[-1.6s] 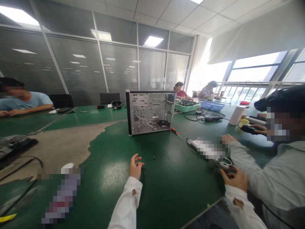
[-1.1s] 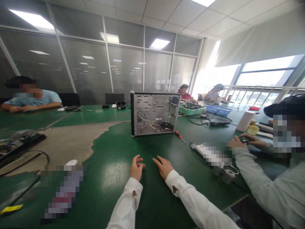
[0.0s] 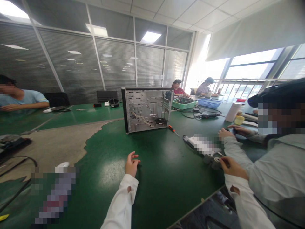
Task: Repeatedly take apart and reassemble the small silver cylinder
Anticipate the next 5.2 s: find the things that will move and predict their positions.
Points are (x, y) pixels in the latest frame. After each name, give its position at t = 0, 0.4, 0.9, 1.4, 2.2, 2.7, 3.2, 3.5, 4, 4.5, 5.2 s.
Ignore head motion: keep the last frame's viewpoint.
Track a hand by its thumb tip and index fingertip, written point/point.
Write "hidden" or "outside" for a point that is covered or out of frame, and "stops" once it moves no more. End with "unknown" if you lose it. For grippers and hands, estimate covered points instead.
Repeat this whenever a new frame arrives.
small silver cylinder: (208, 160) (208, 160) (208, 160) (211, 157) (155, 165) (140, 161) (141, 159) stops
left hand: (137, 160)/(135, 153) (138, 160)/(135, 152) (138, 160)/(135, 153) (137, 160)/(135, 153) (137, 161)/(135, 153) (136, 162)/(136, 153) (142, 167)/(141, 154) (142, 167)/(141, 157) (143, 164)/(140, 156) unknown
right hand: (221, 160)/(222, 158) (218, 159)/(220, 158) (219, 158)/(219, 157) (210, 157)/(209, 150) (157, 166)/(152, 156) (141, 165)/(140, 152) (144, 162)/(140, 155) (144, 162)/(141, 155) (144, 162)/(142, 152) (144, 161)/(142, 153) (143, 160)/(143, 153)

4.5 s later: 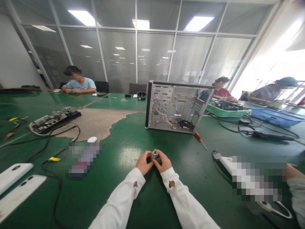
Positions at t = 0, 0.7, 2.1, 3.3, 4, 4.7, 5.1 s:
small silver cylinder: (154, 156) (154, 157) (154, 156) (151, 155) (150, 155) (149, 151) (153, 158)
right hand: (155, 161)/(155, 151) (155, 159)/(156, 152) (158, 153)/(156, 161) (163, 152)/(159, 151) (161, 155)/(159, 151) stops

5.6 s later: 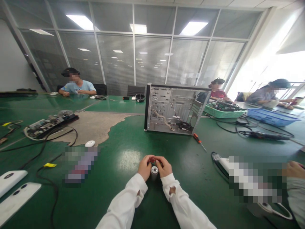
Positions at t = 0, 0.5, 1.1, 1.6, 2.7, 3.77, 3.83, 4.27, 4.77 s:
small silver cylinder: (154, 172) (152, 169) (152, 164) (148, 158) (148, 159) (156, 165) (160, 169) (246, 218) (288, 228)
tiny dark metal nut: hidden hidden (154, 162) hidden (161, 161) stops
left hand: (150, 166)/(155, 158) (156, 177)/(158, 165) (155, 167)/(157, 160) (152, 162)/(150, 155) (145, 164)/(149, 155) (151, 165)/(154, 157) (151, 163)/(153, 156) stops
right hand: (157, 161)/(154, 159) (157, 167)/(154, 164) (157, 164)/(154, 161) (162, 160)/(160, 159) (169, 164)/(163, 160) (157, 171)/(155, 160) (160, 173)/(158, 163) (236, 216)/(244, 205) (281, 228)/(300, 223)

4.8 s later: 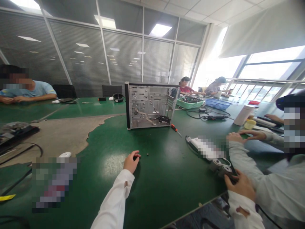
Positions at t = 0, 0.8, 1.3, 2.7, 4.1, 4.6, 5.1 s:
small silver cylinder: (216, 165) (216, 165) (216, 165) (198, 158) (139, 157) (141, 156) (143, 156)
left hand: (138, 158)/(139, 152) (138, 157)/(139, 151) (138, 157)/(139, 151) (137, 158)/(139, 151) (141, 158)/(141, 152) (141, 159)/(142, 151) (144, 160)/(141, 152)
right hand: (227, 174)/(235, 167) (159, 160)/(155, 160) (229, 167)/(228, 164) (195, 159)/(194, 152) (143, 156)/(144, 149) (147, 157)/(145, 148) (146, 157)/(144, 147)

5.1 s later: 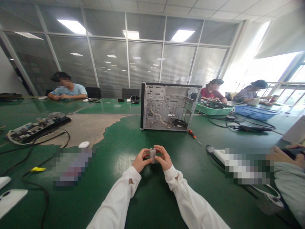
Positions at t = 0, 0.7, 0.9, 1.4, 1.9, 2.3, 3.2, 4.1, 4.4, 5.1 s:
left hand: (153, 160)/(151, 151) (149, 155)/(152, 151) (148, 153)/(151, 150) (146, 151)/(152, 149) (147, 151)/(154, 152) (147, 150)/(154, 154) (150, 153)/(150, 152) (150, 152)/(150, 151) (155, 158)/(151, 152) (150, 154)/(150, 153)
right hand: (156, 158)/(155, 147) (155, 156)/(155, 147) (154, 157)/(155, 147) (150, 164)/(154, 147) (151, 162)/(154, 150) (151, 160)/(153, 151) (149, 168)/(152, 149) (151, 167)/(152, 153) stops

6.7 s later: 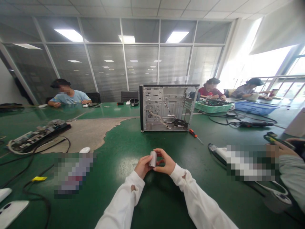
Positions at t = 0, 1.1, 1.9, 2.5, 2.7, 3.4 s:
left hand: (153, 156)/(156, 157) (154, 157)/(155, 158) (152, 155)/(159, 162) (155, 157)/(159, 160) (158, 161)/(158, 158) (157, 163)/(157, 157)
right hand: (155, 170)/(155, 152) (155, 169)/(155, 150) (155, 161)/(156, 155) (158, 153)/(155, 154) (158, 157)/(155, 152) (157, 160)/(154, 151)

